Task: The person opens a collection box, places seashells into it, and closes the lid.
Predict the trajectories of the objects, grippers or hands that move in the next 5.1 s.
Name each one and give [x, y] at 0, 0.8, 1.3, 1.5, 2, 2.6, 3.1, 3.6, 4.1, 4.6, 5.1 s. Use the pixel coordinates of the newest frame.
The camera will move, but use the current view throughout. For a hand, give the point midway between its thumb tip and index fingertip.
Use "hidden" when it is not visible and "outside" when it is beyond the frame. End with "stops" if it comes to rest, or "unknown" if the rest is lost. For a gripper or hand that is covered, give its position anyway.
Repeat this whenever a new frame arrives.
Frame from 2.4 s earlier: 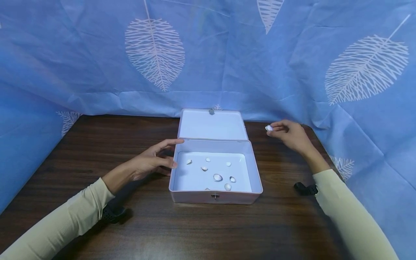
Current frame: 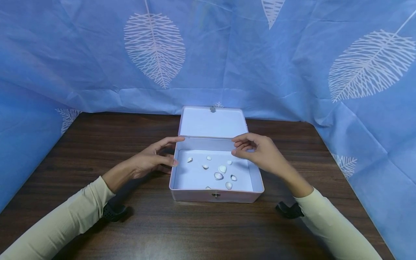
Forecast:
pink tin box with hinged lid: [216, 160] [216, 160] [216, 160] [216, 160] [216, 160] [215, 160] [216, 158] [216, 156] [215, 152] [215, 150] [215, 147]
left hand: [185, 150] [186, 150] [180, 141] [176, 135] [179, 130] [183, 126] [182, 124] [179, 120] [181, 116] [180, 113] [178, 113]
right hand: [238, 147] [255, 135] [257, 132] [256, 131] [254, 129] [253, 129] [254, 125] [255, 122] [257, 119] [263, 115] [264, 115]

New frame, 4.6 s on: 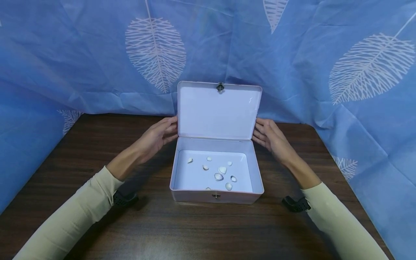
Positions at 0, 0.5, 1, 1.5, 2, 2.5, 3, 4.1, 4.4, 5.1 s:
left hand: [181, 117] [180, 116] [179, 118] [179, 122] [177, 126] [177, 129] [181, 129] [182, 134] [185, 136] [204, 155]
right hand: [264, 118] [265, 118] [267, 122] [270, 127] [276, 131] [272, 137] [267, 136] [259, 143] [252, 145] [225, 160]

